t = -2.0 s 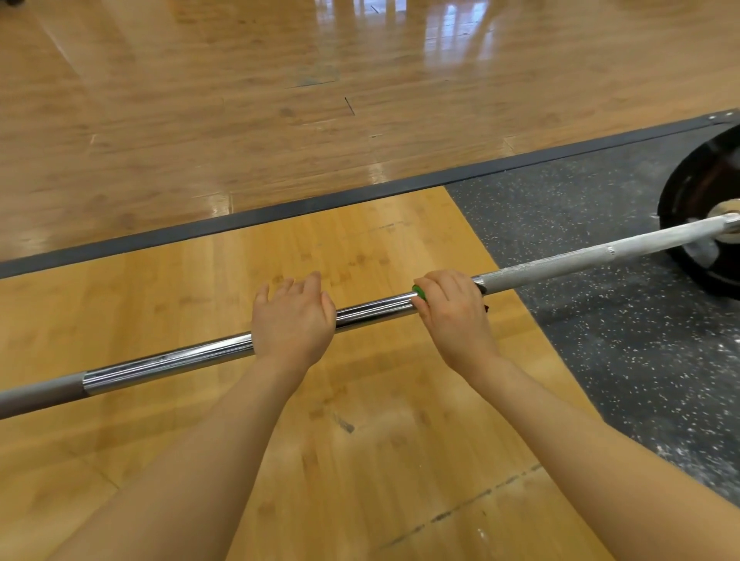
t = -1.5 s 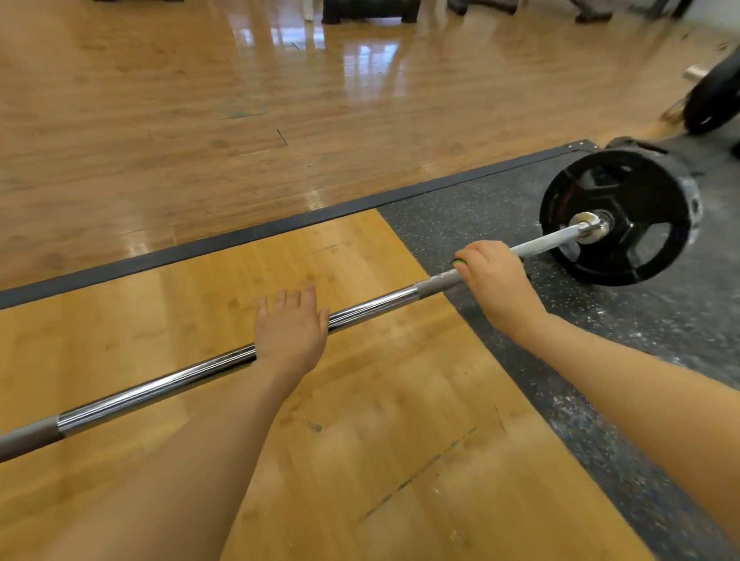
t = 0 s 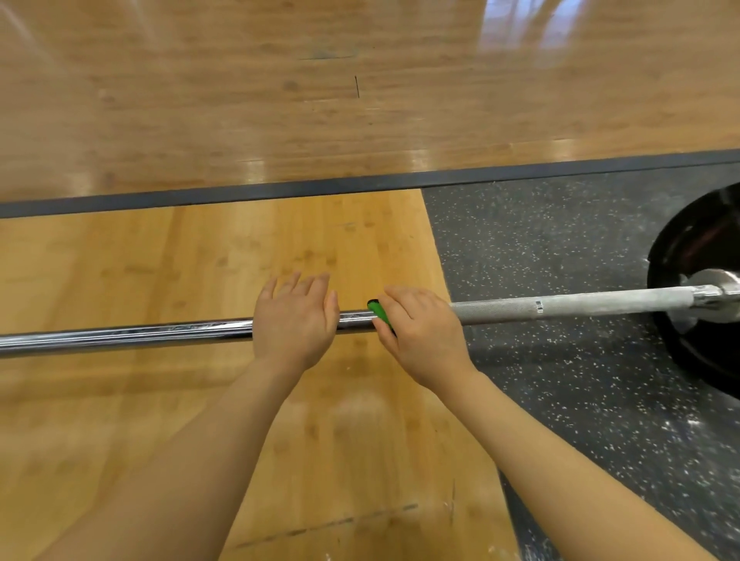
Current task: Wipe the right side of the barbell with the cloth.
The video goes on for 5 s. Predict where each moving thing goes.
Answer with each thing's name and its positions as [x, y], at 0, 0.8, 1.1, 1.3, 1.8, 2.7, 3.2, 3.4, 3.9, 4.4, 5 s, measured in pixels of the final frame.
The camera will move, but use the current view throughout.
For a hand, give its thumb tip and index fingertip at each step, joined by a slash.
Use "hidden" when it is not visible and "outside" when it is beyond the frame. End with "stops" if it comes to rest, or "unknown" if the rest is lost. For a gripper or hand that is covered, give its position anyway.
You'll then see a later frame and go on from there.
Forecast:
green and black cloth: [380, 311] [404, 306] [432, 307] [438, 310] [448, 331] [392, 437] [448, 431] [427, 428] [473, 390] [461, 352] [445, 297]
barbell with black plates: [356, 322] [366, 321] [374, 323] [374, 331] [377, 367] [367, 460] [386, 451] [382, 441] [384, 412] [380, 375] [379, 316]
left hand: [329, 292]/[320, 283] [329, 294]/[322, 282] [330, 299]/[323, 281] [331, 305]/[324, 284] [334, 344]/[323, 326] [334, 392]/[328, 354] [334, 387]/[328, 352] [334, 376]/[327, 343] [332, 345]/[328, 321] [337, 314]/[328, 290] [342, 297]/[332, 270]
right hand: [376, 313]/[384, 297] [405, 307]/[414, 294] [435, 307]/[440, 297] [441, 312]/[442, 298] [453, 334]/[454, 318] [392, 436]/[401, 415] [453, 433]/[459, 410] [428, 430]/[436, 403] [481, 389]/[482, 374] [476, 344]/[473, 341] [456, 282]/[457, 301]

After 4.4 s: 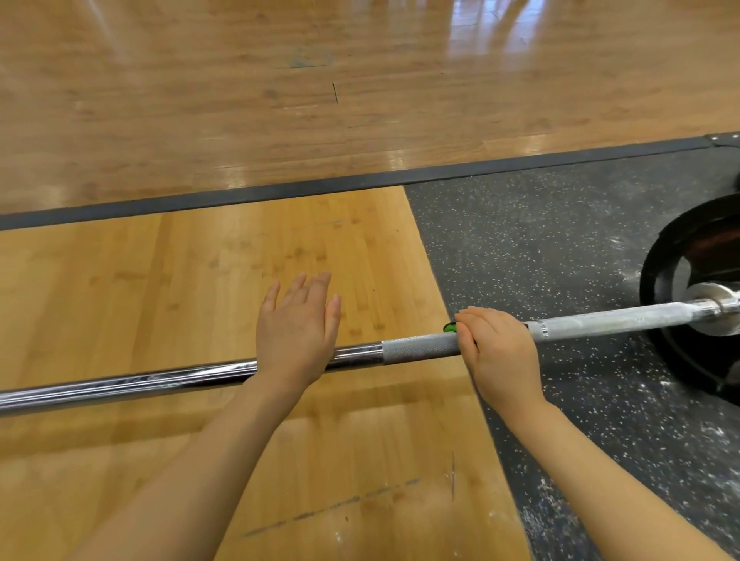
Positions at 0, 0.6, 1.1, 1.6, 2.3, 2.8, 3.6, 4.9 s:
green and black cloth: [452, 327] [434, 278] [387, 246] [411, 233] [424, 223] [495, 197] [473, 222] [567, 248]
barbell with black plates: [378, 353] [373, 299] [365, 269] [366, 247] [365, 236] [431, 234] [438, 238] [463, 275]
left hand: [334, 296]/[323, 277] [337, 281]/[325, 260] [334, 246]/[326, 231] [331, 223]/[322, 219] [328, 213]/[321, 213] [399, 204]/[390, 190] [397, 214]/[388, 206] [405, 254]/[397, 247]
right hand: [466, 318]/[462, 317] [443, 262]/[445, 282] [381, 243]/[393, 234] [409, 232]/[420, 220] [423, 220]/[431, 211] [495, 195]/[498, 187] [476, 217]/[475, 220] [584, 240]/[561, 239]

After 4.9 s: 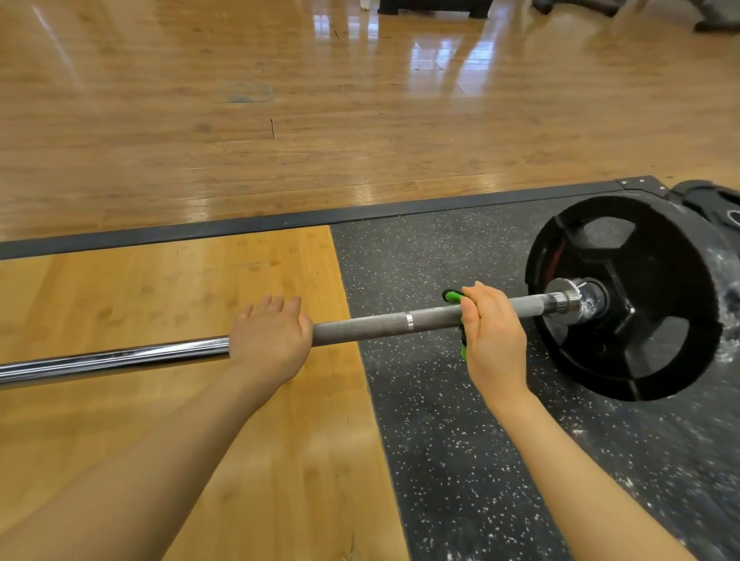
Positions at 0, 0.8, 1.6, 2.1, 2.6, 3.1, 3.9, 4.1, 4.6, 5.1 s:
green and black cloth: [458, 303] [409, 374] [395, 365] [443, 361] [385, 395] [401, 439] [411, 432] [464, 422] [466, 416] [466, 413]
barbell with black plates: [364, 329] [365, 391] [360, 381] [366, 387] [355, 426] [377, 457] [380, 449] [394, 446] [393, 444] [407, 439]
left hand: [297, 309]/[296, 299] [312, 368]/[306, 344] [307, 355]/[305, 329] [310, 367]/[304, 339] [314, 403]/[307, 364] [348, 403]/[341, 365] [343, 401]/[338, 362] [345, 400]/[339, 362] [350, 395]/[342, 360] [385, 397]/[386, 375]
right hand: [470, 297]/[455, 293] [412, 374]/[419, 356] [399, 361]/[405, 348] [455, 358]/[453, 357] [388, 392]/[393, 378] [411, 435]/[410, 422] [424, 426]/[422, 422] [481, 414]/[473, 410] [484, 406]/[474, 400] [484, 403]/[472, 399]

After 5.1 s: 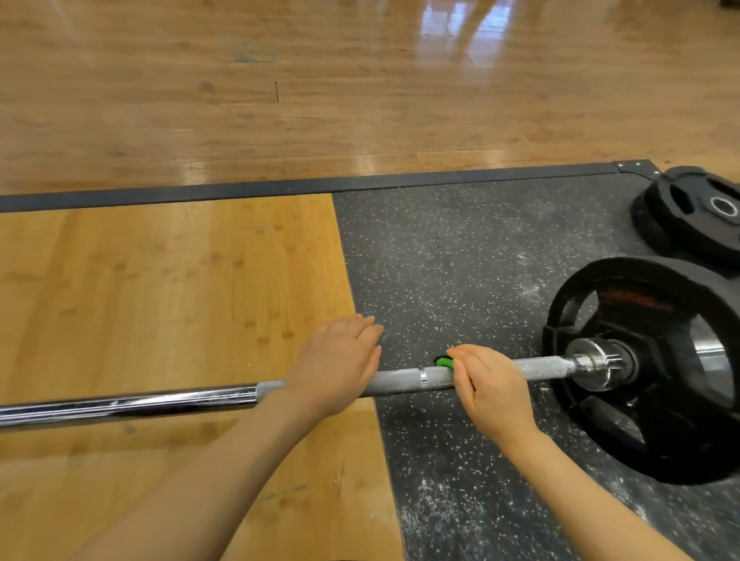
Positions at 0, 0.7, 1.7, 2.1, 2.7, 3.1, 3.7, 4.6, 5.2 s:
green and black cloth: [445, 362] [474, 354] [514, 334] [524, 331] [534, 334] [521, 330] [551, 348] [561, 436] [497, 453]
barbell with black plates: [393, 381] [455, 371] [460, 351] [462, 347] [459, 349] [461, 345] [462, 362] [484, 446] [463, 473]
left hand: [377, 345]/[378, 328] [445, 374]/[433, 365] [441, 348]/[420, 355] [440, 345]/[419, 351] [440, 346]/[419, 352] [439, 343]/[417, 351] [458, 366]/[432, 358] [479, 429]/[456, 390] [451, 430]/[429, 429]
right hand: [460, 353]/[452, 352] [487, 348]/[478, 342] [529, 331]/[521, 332] [531, 328]/[528, 325] [545, 330]/[538, 323] [535, 317]/[526, 322] [570, 309]/[544, 318] [574, 404]/[552, 408] [513, 438]/[504, 445]

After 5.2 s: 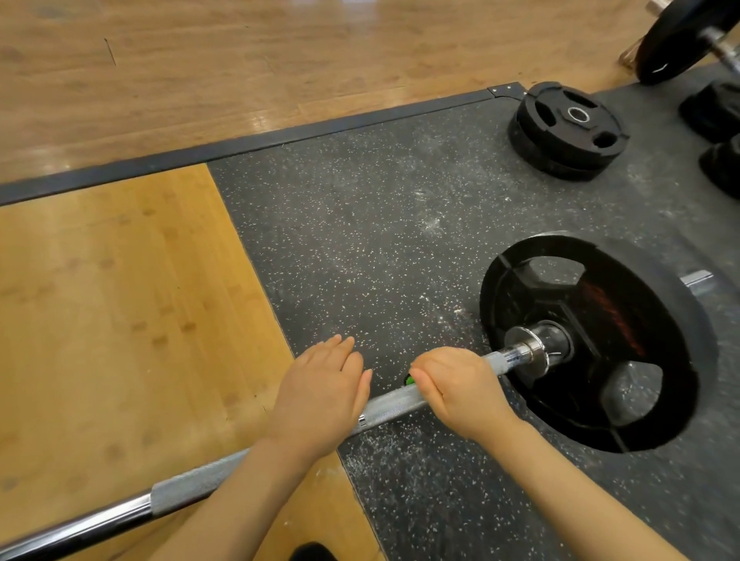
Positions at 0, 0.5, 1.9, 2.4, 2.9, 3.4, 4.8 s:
green and black cloth: [410, 379] [407, 378] [488, 292] [470, 269] [428, 245] [368, 228] [384, 202]
barbell with black plates: [384, 407] [385, 407] [378, 362] [360, 316] [341, 280] [327, 254] [323, 218]
left hand: [364, 372]/[348, 378] [365, 371]/[350, 373] [354, 336]/[340, 325] [334, 285]/[317, 284] [318, 240]/[303, 245] [310, 214]/[295, 218] [296, 196]/[285, 214]
right hand: [419, 361]/[419, 370] [412, 371]/[416, 373] [503, 250]/[489, 273] [481, 229]/[465, 245] [437, 227]/[428, 230] [374, 204]/[378, 225] [376, 206]/[384, 193]

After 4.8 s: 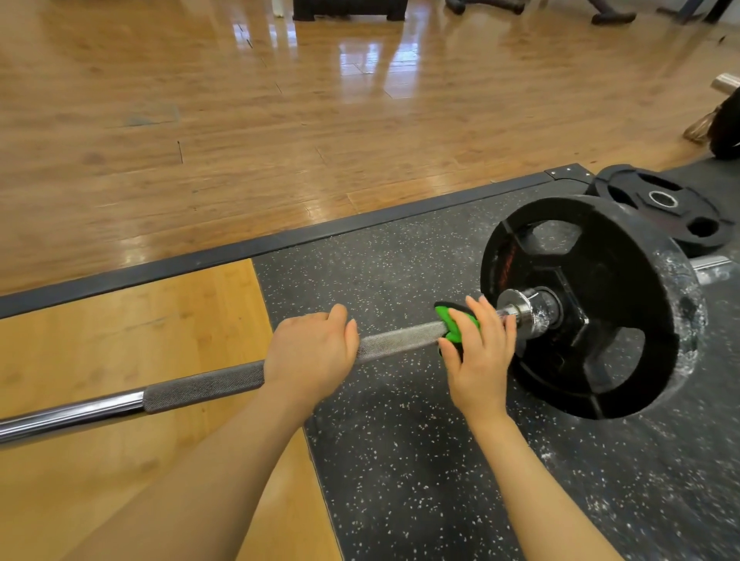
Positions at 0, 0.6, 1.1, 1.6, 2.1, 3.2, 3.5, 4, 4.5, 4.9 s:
green and black cloth: [451, 322] [472, 315] [521, 352] [544, 334] [527, 339] [529, 298] [528, 302] [533, 309] [498, 316] [509, 309]
barbell with black plates: [377, 345] [380, 345] [411, 343] [358, 371] [347, 375] stops
left hand: [346, 319]/[330, 337] [346, 319]/[331, 335] [384, 322]/[369, 318] [473, 371]/[487, 326] [465, 380]/[469, 339] [465, 384]/[467, 339] stops
right hand: [442, 328]/[450, 309] [469, 325]/[469, 308] [524, 354]/[514, 337] [548, 338]/[539, 318] [520, 358]/[528, 325] [535, 311]/[541, 273] [533, 328]/[536, 302] [537, 349]/[533, 319] [496, 298]/[493, 288] [514, 322]/[507, 308]

